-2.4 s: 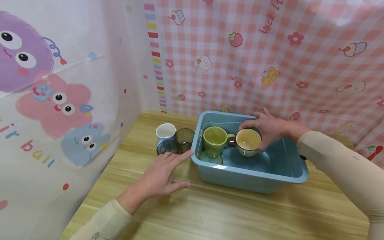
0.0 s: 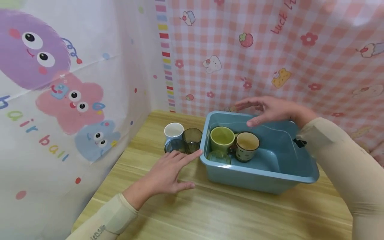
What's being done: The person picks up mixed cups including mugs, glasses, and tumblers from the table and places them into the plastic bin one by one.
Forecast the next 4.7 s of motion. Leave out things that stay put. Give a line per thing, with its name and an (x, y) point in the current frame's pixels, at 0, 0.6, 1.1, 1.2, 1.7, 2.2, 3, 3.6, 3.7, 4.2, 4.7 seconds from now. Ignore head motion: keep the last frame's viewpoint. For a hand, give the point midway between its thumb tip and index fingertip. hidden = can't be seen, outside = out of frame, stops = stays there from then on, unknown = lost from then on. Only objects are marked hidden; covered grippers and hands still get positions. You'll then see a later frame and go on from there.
left hand: (197, 167) (199, 167) (200, 166) (200, 167) (200, 166) (201, 166) (194, 158) (178, 149) stops
right hand: (237, 116) (278, 119) (313, 157) (312, 164) (311, 177) stops

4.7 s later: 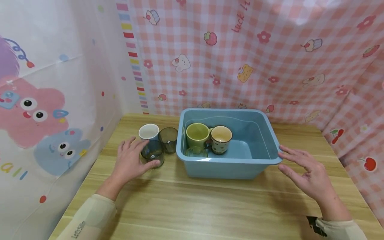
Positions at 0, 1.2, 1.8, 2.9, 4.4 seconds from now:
smoky gray glass: (153, 153) (156, 154) (156, 155) (160, 123) (229, 140)
left hand: (154, 150) (157, 151) (158, 151) (161, 121) (227, 139)

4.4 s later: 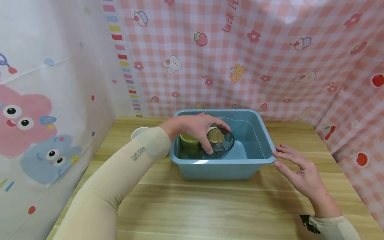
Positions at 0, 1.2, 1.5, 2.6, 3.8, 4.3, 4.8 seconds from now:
smoky gray glass: (220, 141) (218, 151) (217, 153) (216, 154) stops
left hand: (220, 140) (216, 153) (214, 155) (216, 152) (136, 122) (135, 139) (141, 140)

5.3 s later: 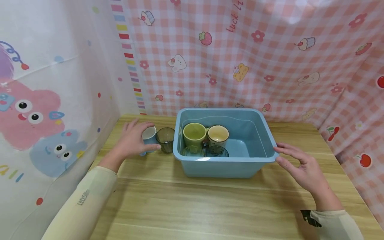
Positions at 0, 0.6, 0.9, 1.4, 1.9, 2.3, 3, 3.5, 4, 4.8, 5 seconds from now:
smoky brown glass: (166, 140) (165, 138) (166, 138) (166, 137) (162, 124) (159, 109) (174, 94) (211, 104) (239, 124) (248, 145) (248, 148)
left hand: (158, 135) (166, 135) (168, 136) (169, 135) (164, 122) (160, 106) (175, 92) (211, 104) (236, 124) (244, 145) (244, 148)

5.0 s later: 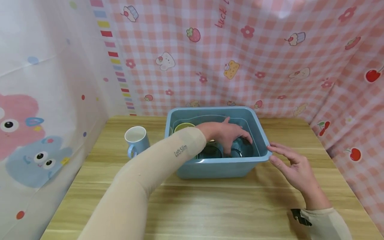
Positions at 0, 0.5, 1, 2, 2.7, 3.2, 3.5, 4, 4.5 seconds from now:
left hand: (237, 148) (237, 151) (236, 147) (230, 133) (140, 116) (136, 133) (137, 134) stops

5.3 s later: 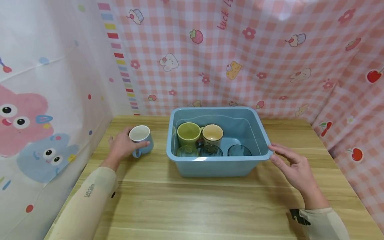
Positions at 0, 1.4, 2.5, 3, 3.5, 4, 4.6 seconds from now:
light blue mug with white interior: (141, 140) (142, 140) (133, 122) (145, 107) (177, 99) (211, 104) (245, 117)
left hand: (143, 135) (144, 134) (136, 117) (148, 103) (177, 97) (209, 103) (243, 117)

